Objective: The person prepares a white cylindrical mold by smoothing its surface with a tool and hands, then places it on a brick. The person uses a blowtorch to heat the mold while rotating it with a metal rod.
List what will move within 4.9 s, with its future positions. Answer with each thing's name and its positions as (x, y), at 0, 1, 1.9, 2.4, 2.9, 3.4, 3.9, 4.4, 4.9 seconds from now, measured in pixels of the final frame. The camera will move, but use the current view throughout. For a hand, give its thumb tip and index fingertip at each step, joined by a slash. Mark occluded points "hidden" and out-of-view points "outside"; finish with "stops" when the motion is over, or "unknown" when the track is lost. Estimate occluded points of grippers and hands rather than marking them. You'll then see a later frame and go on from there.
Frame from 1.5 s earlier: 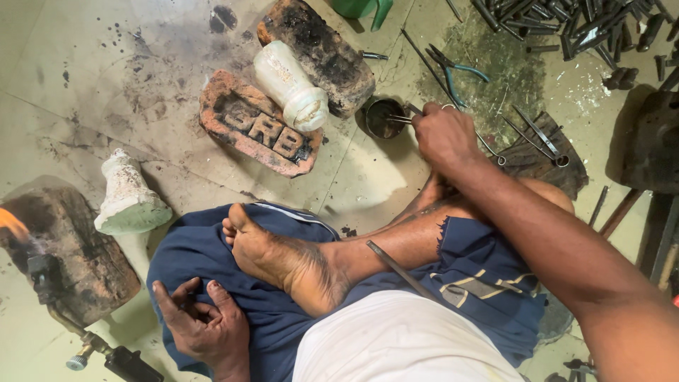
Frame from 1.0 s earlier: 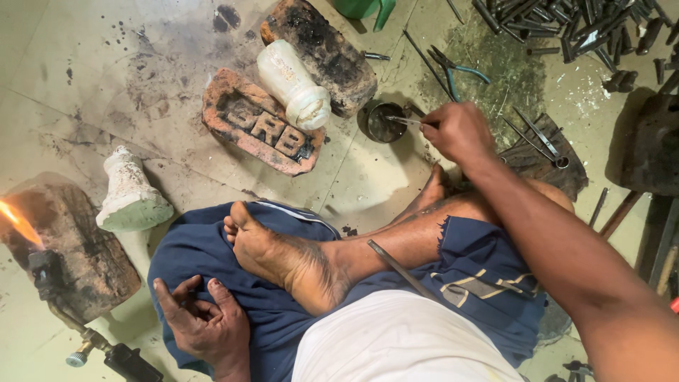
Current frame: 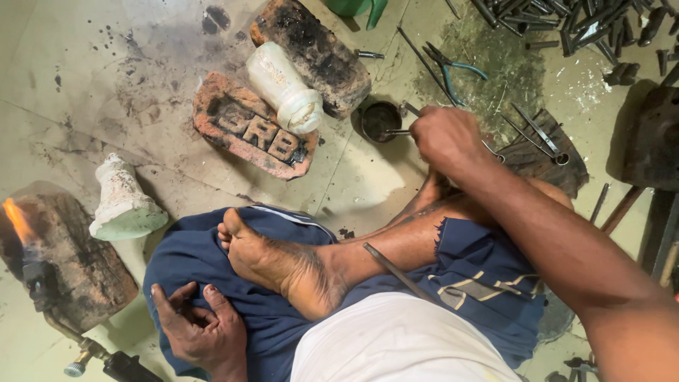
steel tweezers: (412, 133) (405, 134) (413, 130) (420, 110) (362, 87) (360, 90) (358, 85) (355, 85) (409, 114)
left hand: (207, 287)/(155, 286) (210, 287)/(161, 285) (208, 287)/(161, 283) (216, 282)/(168, 278) (223, 279)/(174, 276) (225, 279)/(175, 276) (225, 279)/(174, 277) (224, 280)/(172, 278) (191, 314)/(126, 336)
right hand: (427, 133)/(422, 136) (423, 138)/(422, 138) (427, 130)/(424, 136) (434, 116)/(433, 102) (396, 94)/(371, 82) (395, 94)/(368, 81) (392, 93)/(366, 77) (387, 92)/(362, 78) (414, 133)/(410, 123)

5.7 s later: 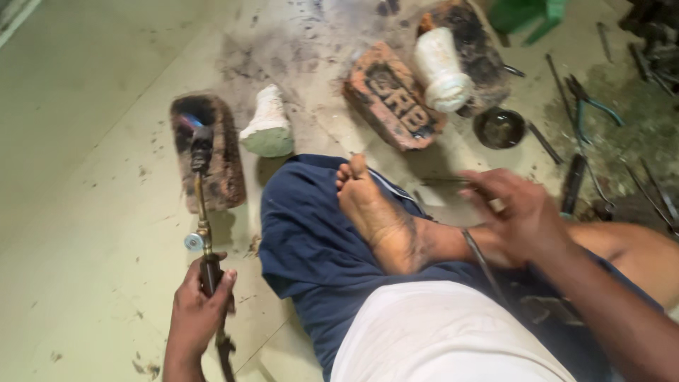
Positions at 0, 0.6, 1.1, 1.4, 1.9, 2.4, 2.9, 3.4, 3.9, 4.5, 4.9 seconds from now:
brass blowtorch with dark handle: (204, 226) (421, 206) (418, 197) (425, 199) (428, 197) (419, 197) (407, 205) (413, 207) (370, 203) (392, 224) (379, 227)
steel tweezers: (458, 183) (478, 179) (478, 179) (478, 179) (478, 179) (478, 179) (478, 179) (478, 179) (478, 179) (464, 176) (550, 151)
left hand: (235, 272)/(229, 262) (394, 271)/(381, 208) (388, 265)/(381, 202) (390, 267)/(385, 201) (388, 272)/(384, 204) (383, 272)/(378, 206) (370, 282)/(367, 214) (372, 286)/(372, 218) (347, 285)/(337, 213) (361, 298)/(355, 233) (349, 299)/(343, 233)
right hand: (466, 200)/(461, 173) (401, 204)/(411, 180) (398, 195)/(401, 179) (402, 204)/(406, 186) (405, 214)/(408, 197) (401, 241)/(424, 185) (497, 194)/(504, 182) (557, 142)/(569, 137) (563, 142)/(583, 140) (457, 198)/(452, 192) (527, 180)/(533, 168)

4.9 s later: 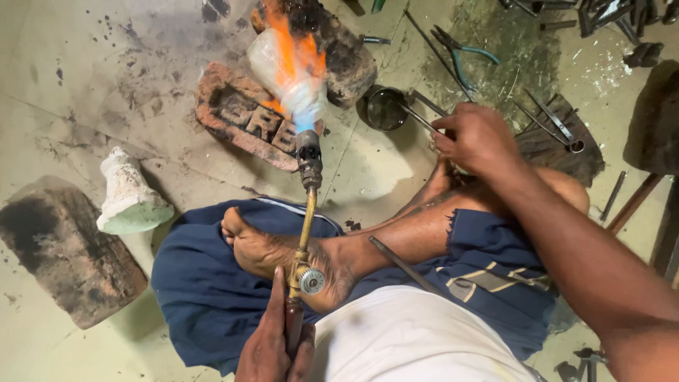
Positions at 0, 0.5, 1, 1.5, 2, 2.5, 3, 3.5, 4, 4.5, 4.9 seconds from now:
brass blowtorch with dark handle: (301, 255) (296, 263) (297, 262) (304, 260) (316, 244) (314, 243) (311, 243) (318, 239) (304, 233) (313, 227) (312, 229)
steel tweezers: (431, 126) (411, 127) (398, 127) (420, 112) (353, 94) (347, 91) (349, 91) (380, 75) (381, 178) (372, 179) (372, 179)
left hand: (305, 329)/(273, 268) (300, 340)/(268, 272) (301, 337)/(267, 270) (308, 335)/(275, 268) (320, 325)/(287, 262) (320, 325)/(284, 264) (320, 325)/(282, 263) (325, 321)/(291, 258) (317, 320)/(281, 253) (330, 314)/(288, 252) (330, 307)/(295, 250)
right hand: (436, 138)/(439, 123) (419, 137)/(422, 137) (417, 131)/(415, 144) (434, 124)/(432, 111) (398, 107)/(373, 90) (392, 101)/(367, 83) (393, 102)/(366, 82) (411, 97)/(405, 79) (390, 189)/(388, 177) (316, 278)/(304, 238) (293, 261)/(301, 203)

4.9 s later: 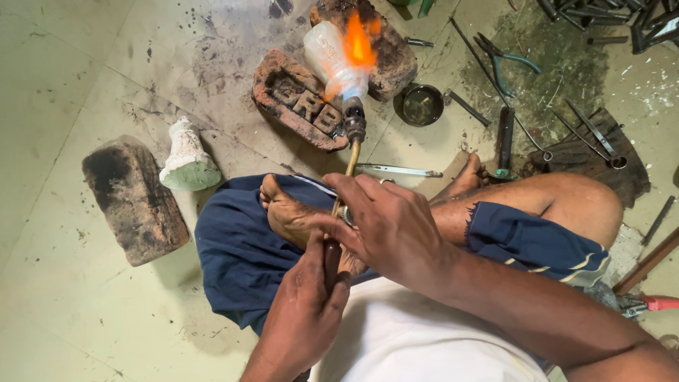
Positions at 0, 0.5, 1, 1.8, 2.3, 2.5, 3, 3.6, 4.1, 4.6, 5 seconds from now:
brass blowtorch with dark handle: (338, 204) (341, 207) (338, 206) (341, 210) (321, 226) (315, 230) (269, 248) (343, 243) (337, 183) (307, 163) (332, 191)
long thin metal rod with ring end: (498, 89) (498, 89) (498, 89) (498, 89) (498, 89) (498, 89) (498, 89) (498, 89) (498, 89) (501, 93) (522, 96)
green plastic mug: (405, 2) (405, 2) (405, 2) (405, 2) (405, 2) (405, 2) outside outside outside stops
left hand: (345, 282)/(320, 224) (344, 284)/(313, 219) (342, 283)/(308, 216) (344, 289)/(314, 224) (317, 303)/(292, 236) (314, 303)/(289, 238) (306, 297)/(279, 238) (334, 321)/(313, 252) (337, 268)/(311, 203) (319, 243)/(293, 184) (333, 278)/(308, 212)
right hand: (318, 226)/(332, 175) (327, 214)/(340, 205) (322, 211)/(337, 202) (313, 222)/(334, 202) (493, 117)/(495, 106) (507, 94)/(510, 83) outside outside (506, 98)/(508, 95) (507, 101)/(510, 94) (511, 85)/(516, 75)

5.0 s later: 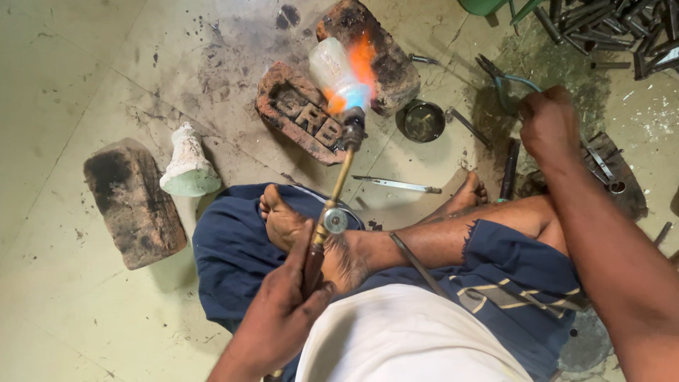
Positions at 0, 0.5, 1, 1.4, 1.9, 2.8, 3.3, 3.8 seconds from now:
brass blowtorch with dark handle: (331, 204) (325, 227) (323, 226) (325, 227) (325, 227) (327, 231) (320, 227) (313, 222)
long thin metal rod with ring end: (523, 118) (465, 153) (462, 155) stops
left hand: (328, 291)/(306, 223) (327, 310)/(305, 241) (326, 308)/(303, 241) (328, 309)/(305, 240) (327, 309)/(304, 240) (327, 316)/(310, 245) (321, 315)/(305, 244) (313, 315)/(300, 247)
right hand: (513, 103)/(518, 94) (504, 182)/(485, 151) (498, 188)/(476, 157) (495, 192)/(474, 158) stops

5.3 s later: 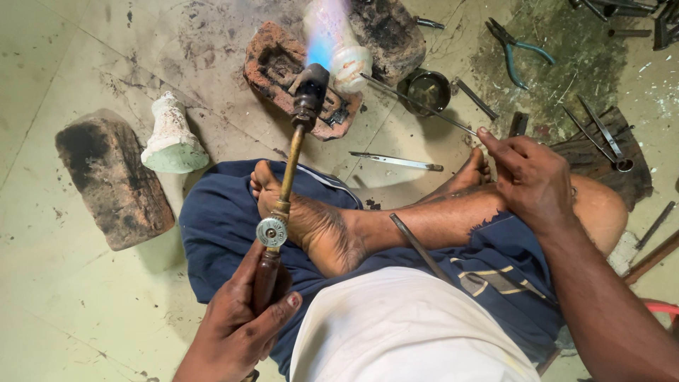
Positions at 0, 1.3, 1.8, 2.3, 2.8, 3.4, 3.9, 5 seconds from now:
brass blowtorch with dark handle: (281, 208) (309, 212) (294, 225) (313, 241) (322, 233) (321, 231) (310, 231) (304, 224)
long thin metal rod with ring end: (467, 129) (469, 121) (476, 119) (413, 208) (274, 246) (275, 236) (481, 115) (464, 134)
left hand: (296, 298)/(280, 230) (316, 303)/(300, 229) (306, 317)/(290, 245) (313, 335)/(298, 255) (325, 327)/(308, 248) (325, 323)/(306, 241) (313, 322)/(297, 244) (308, 314)/(292, 238)
right hand: (497, 162)/(480, 132) (498, 151)/(480, 123) (505, 148)/(489, 124) (425, 238)/(404, 213) (320, 287)/(309, 260) (317, 282)/(308, 251) (484, 155)/(479, 120) (496, 172)/(478, 138)

